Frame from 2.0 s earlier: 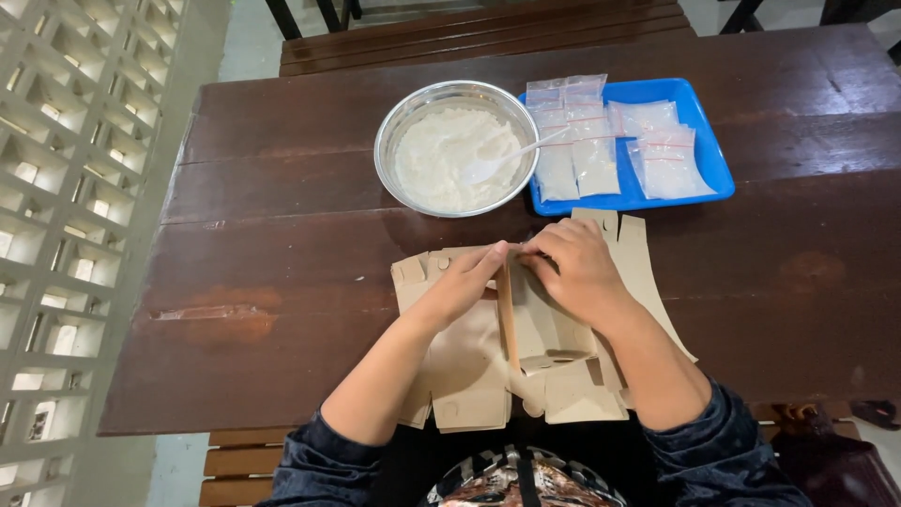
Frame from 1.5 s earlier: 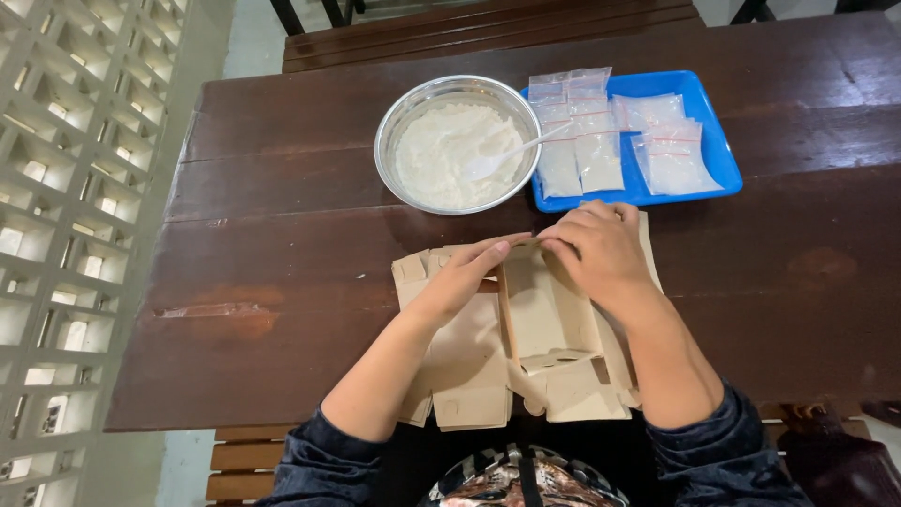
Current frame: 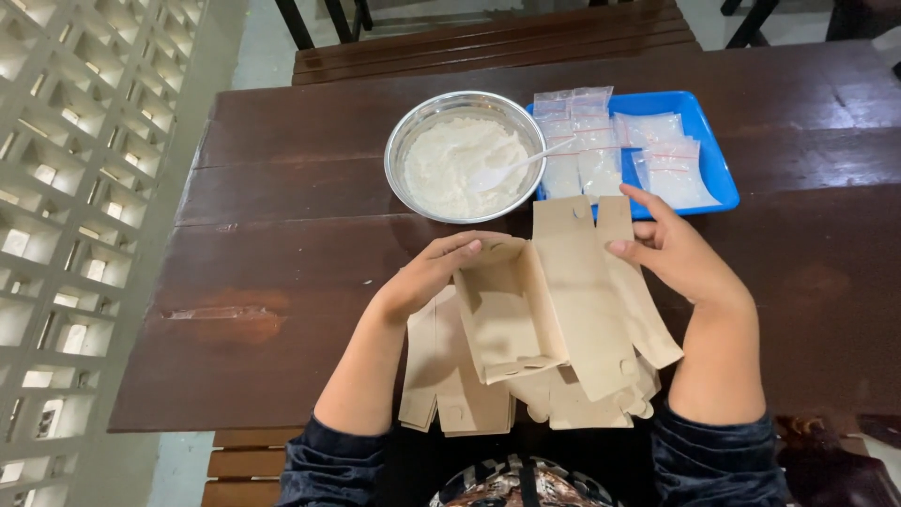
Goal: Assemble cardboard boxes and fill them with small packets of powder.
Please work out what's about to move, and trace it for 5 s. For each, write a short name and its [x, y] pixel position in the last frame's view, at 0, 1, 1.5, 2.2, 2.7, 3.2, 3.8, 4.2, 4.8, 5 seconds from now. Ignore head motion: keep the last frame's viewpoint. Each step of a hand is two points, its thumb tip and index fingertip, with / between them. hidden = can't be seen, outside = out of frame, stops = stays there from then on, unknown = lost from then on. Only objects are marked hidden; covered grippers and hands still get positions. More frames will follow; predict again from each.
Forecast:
brown cardboard box with lid: [556, 299] [531, 321] [530, 277] [533, 299] [504, 303] [497, 314] [492, 310] stops
left hand: [481, 244]/[513, 240] [484, 249]/[497, 241] [461, 228]/[464, 201] [477, 246]/[470, 230] [561, 305]/[539, 240] [534, 281]/[524, 258] [526, 276]/[517, 249] [517, 281]/[517, 264] [531, 287]/[530, 273] [519, 282]/[518, 265]
right hand: [612, 245]/[623, 185] [571, 269]/[560, 217] [610, 229]/[612, 195] [580, 240]/[575, 210] [541, 248]/[537, 238] [544, 258]/[526, 239] [543, 258]/[537, 226] [544, 255]/[548, 263] [534, 263]/[543, 270] [540, 257]/[542, 275]

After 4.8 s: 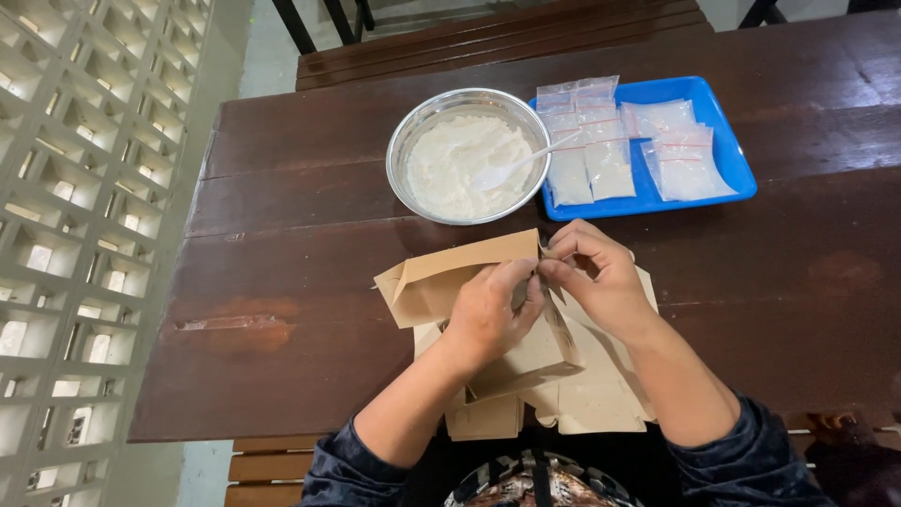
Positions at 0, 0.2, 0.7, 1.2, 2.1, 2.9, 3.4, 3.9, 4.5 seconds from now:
brown cardboard box with lid: [496, 310] [496, 309] [496, 310] [499, 310] [497, 315] [506, 301] [520, 294] stops
left hand: [538, 286]/[536, 272] [524, 282]/[523, 264] [535, 282]/[513, 254] [543, 291]/[536, 254] [539, 285]/[540, 260] [542, 325]/[560, 316] [457, 231]/[432, 208] [489, 258]/[454, 243] [470, 240]/[460, 239]
right hand: [538, 262]/[548, 270] [544, 257]/[547, 275] [549, 260]/[557, 270] [551, 263]/[565, 272] [541, 272]/[556, 275] [578, 265]/[583, 265] [614, 252]/[612, 218] [585, 250]/[602, 212] [598, 241]/[594, 214]

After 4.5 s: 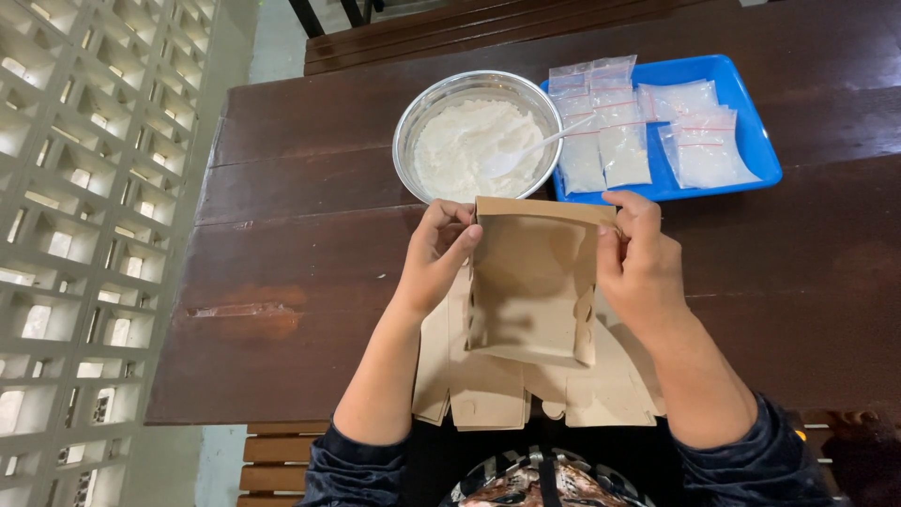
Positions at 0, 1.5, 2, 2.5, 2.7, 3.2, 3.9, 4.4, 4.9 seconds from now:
brown cardboard box with lid: [535, 282] [556, 293] [562, 295] [572, 298] [570, 301] [577, 302] [550, 277] stops
left hand: [478, 228]/[468, 227] [521, 257]/[516, 249] [522, 258]/[516, 252] [532, 277]/[508, 237] [540, 285]/[520, 223] [540, 284]/[538, 237] [475, 265]/[480, 197] [456, 250]/[451, 209] [466, 249]/[465, 200]
right hand: [612, 230]/[608, 202] [524, 261]/[532, 249] [532, 259]/[532, 250] [528, 264]/[521, 273] [526, 268]/[524, 288] [541, 272]/[536, 292] [607, 249]/[638, 181] [611, 232]/[636, 198] [626, 236]/[607, 234]

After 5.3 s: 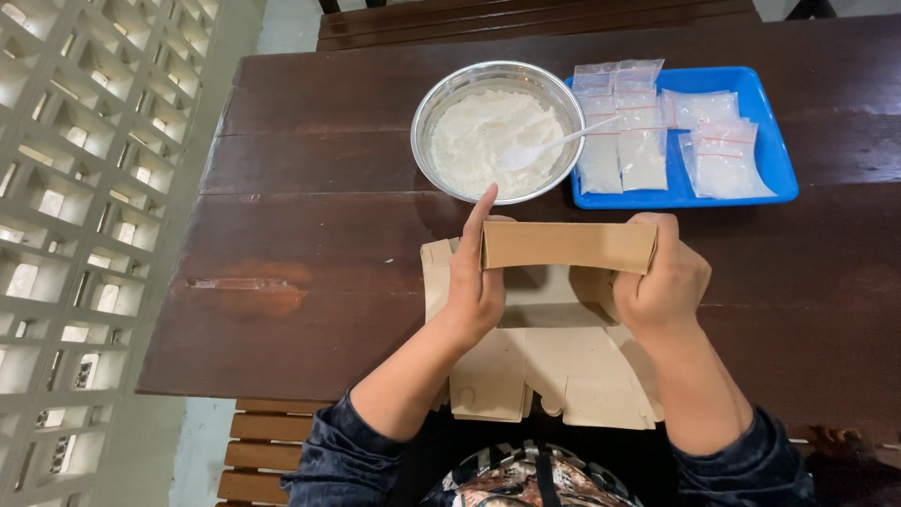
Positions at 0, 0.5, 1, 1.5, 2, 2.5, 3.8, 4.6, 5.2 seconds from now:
brown cardboard box with lid: [563, 273] [558, 265] [560, 292] [563, 298] [561, 303] [563, 306] [559, 272] stops
small zip packet of white powder: [642, 158] [642, 158] [642, 158] [642, 158] [642, 158] [637, 160] [587, 295] [578, 306] [579, 306]
left hand: [481, 242]/[488, 190] [487, 221]/[483, 171] [514, 240]/[511, 176] [507, 246]/[516, 213] [504, 252]/[519, 224] [505, 255]/[520, 227] [501, 220]/[503, 218] stops
right hand: [648, 240]/[634, 235] [625, 269]/[653, 194] [623, 219]/[607, 205] [618, 224]/[611, 214] [651, 156]/[678, 124] [647, 159]/[689, 111] [602, 278]/[599, 273] [598, 294]/[583, 274] [582, 332]/[566, 325]

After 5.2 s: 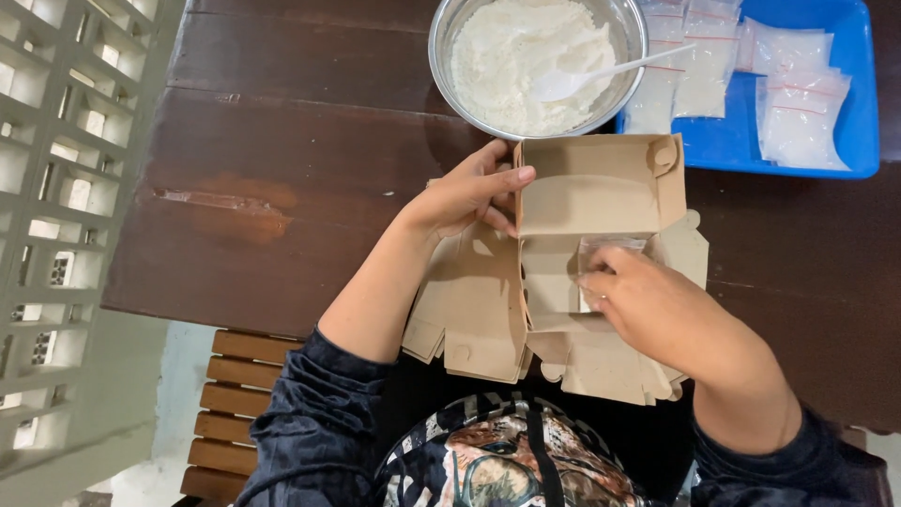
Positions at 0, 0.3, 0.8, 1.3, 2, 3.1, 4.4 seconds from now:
left hand: [534, 172]/[535, 156] [532, 171]/[537, 155] [531, 172]/[535, 153] [531, 172]/[536, 156] [532, 171]/[535, 154] [538, 178]/[553, 164] [550, 216]/[573, 186]
right hand: [599, 301]/[581, 290] [615, 298]/[591, 293] [616, 295]/[597, 304] [616, 289]/[593, 302] [614, 282]/[590, 288] [680, 193]/[708, 137] [634, 241]/[708, 141]

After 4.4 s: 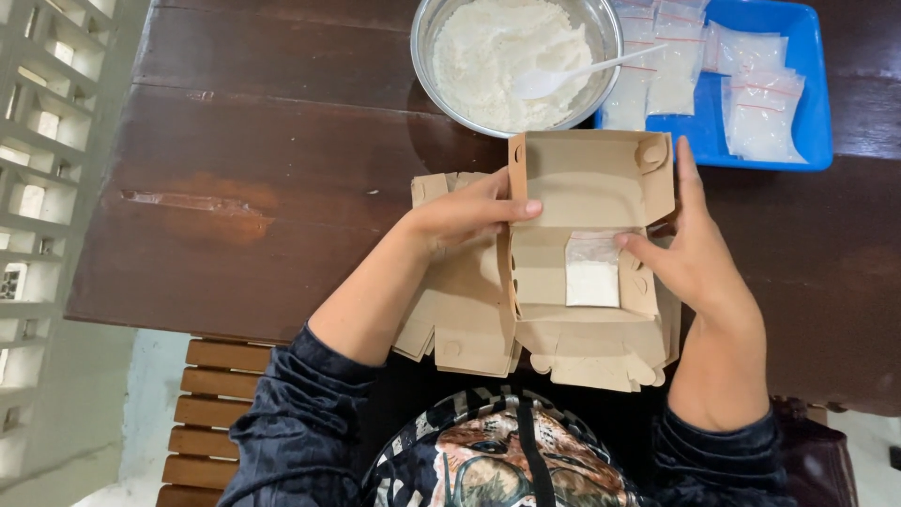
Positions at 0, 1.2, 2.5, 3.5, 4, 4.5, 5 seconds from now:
small zip packet of white powder: [674, 75] [674, 75] [674, 75] [674, 75] [674, 75] [684, 73] [705, 82]
left hand: [541, 209]/[559, 181] [538, 202]/[558, 171] [541, 203]/[558, 178] [542, 203]/[558, 178] [536, 209]/[534, 175] [535, 207]/[538, 176] [539, 205]/[557, 178]
right hand: [619, 234]/[685, 136] [605, 238]/[709, 135] [603, 310]/[577, 292] [645, 310]/[602, 275] [670, 90]/[729, 50] [672, 102]/[746, 35] [695, 98]/[783, 15]

